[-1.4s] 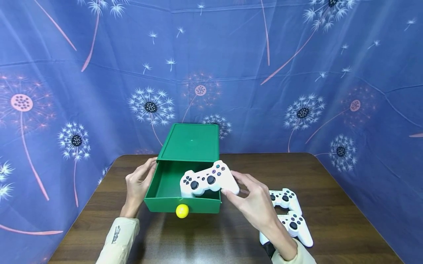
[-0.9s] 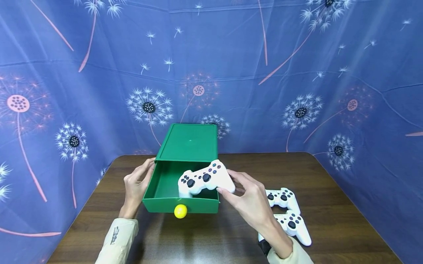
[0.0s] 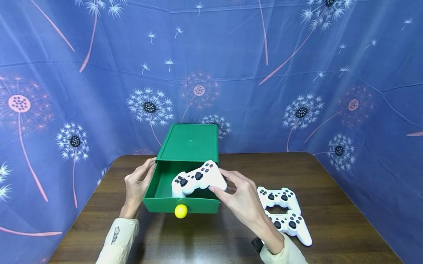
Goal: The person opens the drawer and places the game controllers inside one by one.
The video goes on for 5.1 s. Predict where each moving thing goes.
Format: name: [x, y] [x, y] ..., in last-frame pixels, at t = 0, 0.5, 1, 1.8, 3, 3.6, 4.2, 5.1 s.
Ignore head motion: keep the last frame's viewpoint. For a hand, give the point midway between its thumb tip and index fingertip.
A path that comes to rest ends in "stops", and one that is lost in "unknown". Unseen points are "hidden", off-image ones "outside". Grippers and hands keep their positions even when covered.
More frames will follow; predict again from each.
white game controller: [197, 177] [193, 177] [190, 177] [186, 182] [184, 178] stops
right hand: [218, 180] [214, 180] [211, 181] [209, 183] [183, 219] [178, 218] [179, 213] [180, 208]

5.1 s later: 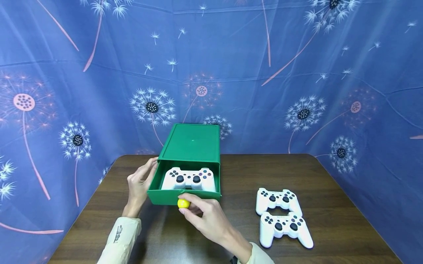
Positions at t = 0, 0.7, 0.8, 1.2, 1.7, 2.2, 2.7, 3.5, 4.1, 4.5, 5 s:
green drawer with yellow knob: [184, 195] [185, 190] [185, 189] [186, 186] [186, 183] [187, 180] [188, 177] [188, 174] [188, 171] stops
right hand: [182, 208] [182, 201] [183, 200] [183, 197] [183, 193] [184, 190] [185, 186] [185, 182] [186, 178] [186, 177] [186, 175]

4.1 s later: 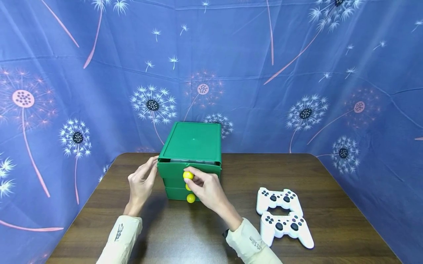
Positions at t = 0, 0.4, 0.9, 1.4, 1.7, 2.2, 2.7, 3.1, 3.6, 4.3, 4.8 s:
right hand: [186, 178] [187, 176] [187, 174] [187, 173] [188, 173] [190, 173] [197, 184] [191, 190] [189, 189] [189, 190] [189, 194]

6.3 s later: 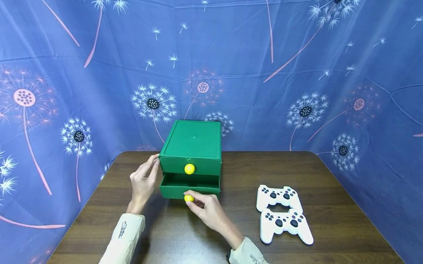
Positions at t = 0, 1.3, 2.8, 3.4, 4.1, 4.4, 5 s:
green drawer with yellow knob: [190, 192] [190, 193] [188, 199] [188, 202] [187, 206] [187, 208] [187, 210]
right hand: [187, 201] [187, 203] [186, 211] [186, 214] [185, 218] [185, 221] [184, 223]

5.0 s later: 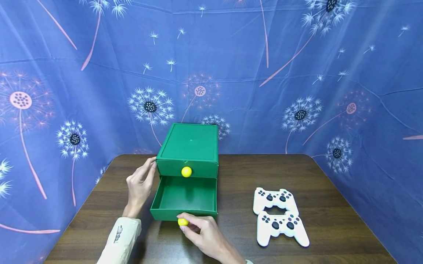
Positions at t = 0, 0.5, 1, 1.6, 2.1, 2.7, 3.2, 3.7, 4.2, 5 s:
right hand: [181, 226] [182, 225] [183, 225] [193, 228] [209, 231] [234, 227] [254, 221] [271, 215] [290, 208] [302, 202]

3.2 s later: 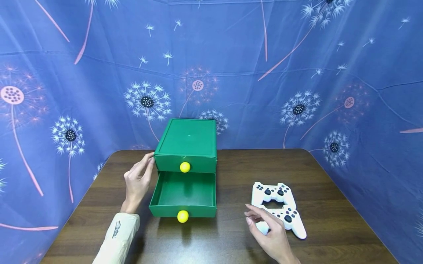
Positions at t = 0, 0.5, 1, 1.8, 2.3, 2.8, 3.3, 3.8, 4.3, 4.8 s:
right hand: [252, 216] [270, 209] [288, 202] [300, 196] [299, 195] [298, 197] [295, 197] [295, 195] stops

